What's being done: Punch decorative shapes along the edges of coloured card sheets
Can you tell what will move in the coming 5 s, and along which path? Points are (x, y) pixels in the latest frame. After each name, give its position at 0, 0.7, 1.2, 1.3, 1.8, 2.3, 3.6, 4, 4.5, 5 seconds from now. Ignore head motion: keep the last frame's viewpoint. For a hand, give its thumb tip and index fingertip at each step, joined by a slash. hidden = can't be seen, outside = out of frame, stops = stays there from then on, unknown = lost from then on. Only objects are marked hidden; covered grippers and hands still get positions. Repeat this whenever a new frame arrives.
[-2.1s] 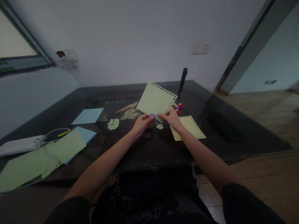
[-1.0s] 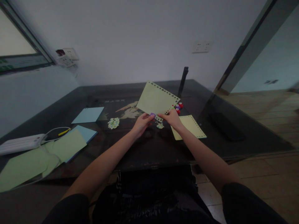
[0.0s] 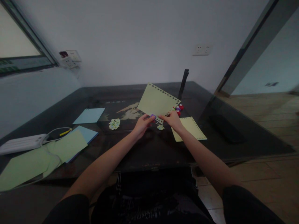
light green punched card sheet: (158, 103) (158, 103) (158, 103) (159, 103) (158, 103) (159, 103) (166, 96) (166, 96) (165, 96) (180, 86)
small purple craft punch: (153, 118) (153, 118) (153, 117) (153, 117) (153, 117) (153, 117) (158, 121) (158, 124) (157, 122) (155, 119)
left hand: (155, 117)/(154, 116) (156, 117)/(154, 116) (155, 117)/(155, 117) (155, 117)/(155, 117) (155, 117)/(155, 117) (156, 118)/(155, 117) (160, 127)/(161, 119) (160, 128)/(161, 119) (158, 120)/(159, 119) (158, 120)/(157, 118)
right hand: (158, 116)/(159, 115) (159, 116)/(159, 114) (159, 116)/(159, 115) (159, 116)/(159, 115) (158, 116)/(159, 115) (159, 116)/(159, 115) (164, 110)/(164, 109) (164, 111)/(164, 110) (164, 110)/(164, 111) (178, 103)/(179, 102)

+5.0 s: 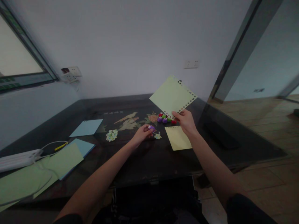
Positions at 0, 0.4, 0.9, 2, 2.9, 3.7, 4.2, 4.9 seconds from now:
light green punched card sheet: (172, 98) (191, 103) (189, 108) (174, 118) (183, 136) stops
small purple craft punch: (151, 129) (156, 122) (166, 122) hidden (165, 123) stops
left hand: (155, 130)/(154, 128) (159, 125)/(157, 124) (169, 124)/(167, 123) (161, 122)/(160, 117) (173, 142)/(173, 137) (178, 154)/(178, 146) (176, 152)/(178, 145) (176, 149)/(177, 143)
right hand: (172, 113)/(173, 111) (190, 117)/(190, 116) (191, 120)/(190, 118) (183, 126)/(182, 124) (194, 137)/(194, 132) (194, 137)/(193, 132) (195, 138)/(194, 134) (196, 136)/(194, 133)

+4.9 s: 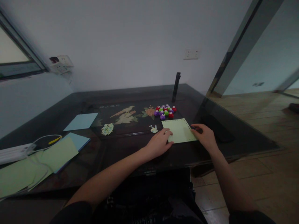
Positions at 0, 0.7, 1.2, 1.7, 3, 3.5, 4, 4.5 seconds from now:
left hand: (172, 142)/(173, 136) (153, 170)/(146, 171) (153, 168)/(146, 170) stops
right hand: (192, 129)/(191, 126) (152, 171)/(158, 164) (151, 167)/(158, 163) stops

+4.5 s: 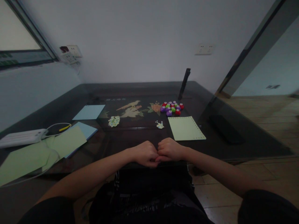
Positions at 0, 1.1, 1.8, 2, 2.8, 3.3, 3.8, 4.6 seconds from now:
light green punched card sheet: (186, 128) (186, 128) (186, 128) (186, 128) (186, 126) (187, 126) (162, 135) (151, 130)
left hand: (158, 162)/(152, 162) (160, 159)/(157, 159) (189, 145)/(196, 137) unknown
right hand: (156, 161)/(163, 157) (159, 151)/(164, 150) (184, 116)/(184, 116) (183, 117)/(184, 116) (188, 117)/(189, 115) (193, 120)/(193, 117) (170, 133)/(170, 129) (161, 137)/(163, 128)

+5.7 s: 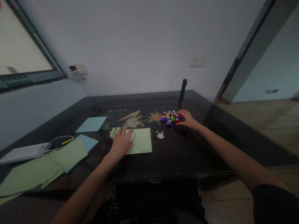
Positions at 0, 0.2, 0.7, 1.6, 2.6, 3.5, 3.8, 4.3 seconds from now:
bunch of colourful craft punches: (171, 118) (171, 117) (172, 117) (147, 119) (146, 120) (145, 120) (143, 121) (142, 120)
left hand: (131, 140)/(133, 131) (150, 131)/(153, 123) (173, 125)/(172, 110) (146, 124)/(148, 114) (144, 124)/(144, 115) (144, 121)/(145, 114) (159, 153)/(165, 151) (162, 174)/(159, 171)
right hand: (176, 124)/(176, 114) (176, 124)/(174, 111) (172, 122)/(170, 111) (148, 125)/(147, 114) (151, 127)/(148, 115) (152, 123)/(150, 116) (155, 123)/(154, 121) (154, 124)/(154, 122)

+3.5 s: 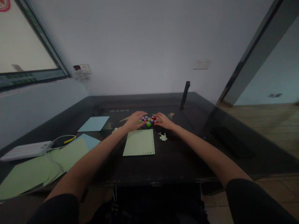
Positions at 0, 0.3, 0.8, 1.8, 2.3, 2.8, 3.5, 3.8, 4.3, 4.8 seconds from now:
left hand: (147, 122)/(148, 115) (162, 156)/(169, 153) (166, 178)/(162, 174) (161, 191)/(156, 184) (156, 185)/(151, 182) (155, 185)/(149, 179) (156, 185)/(152, 183) (154, 186)/(147, 180) (156, 182)/(147, 179) (157, 180)/(149, 179)
right hand: (155, 125)/(153, 117) (158, 125)/(157, 123) (157, 126)/(157, 124) (159, 174)/(168, 173) (158, 167)/(167, 167) (158, 163)/(168, 165) (158, 167)/(169, 168) (157, 164)/(168, 166) (157, 160)/(165, 166) (155, 157)/(164, 165)

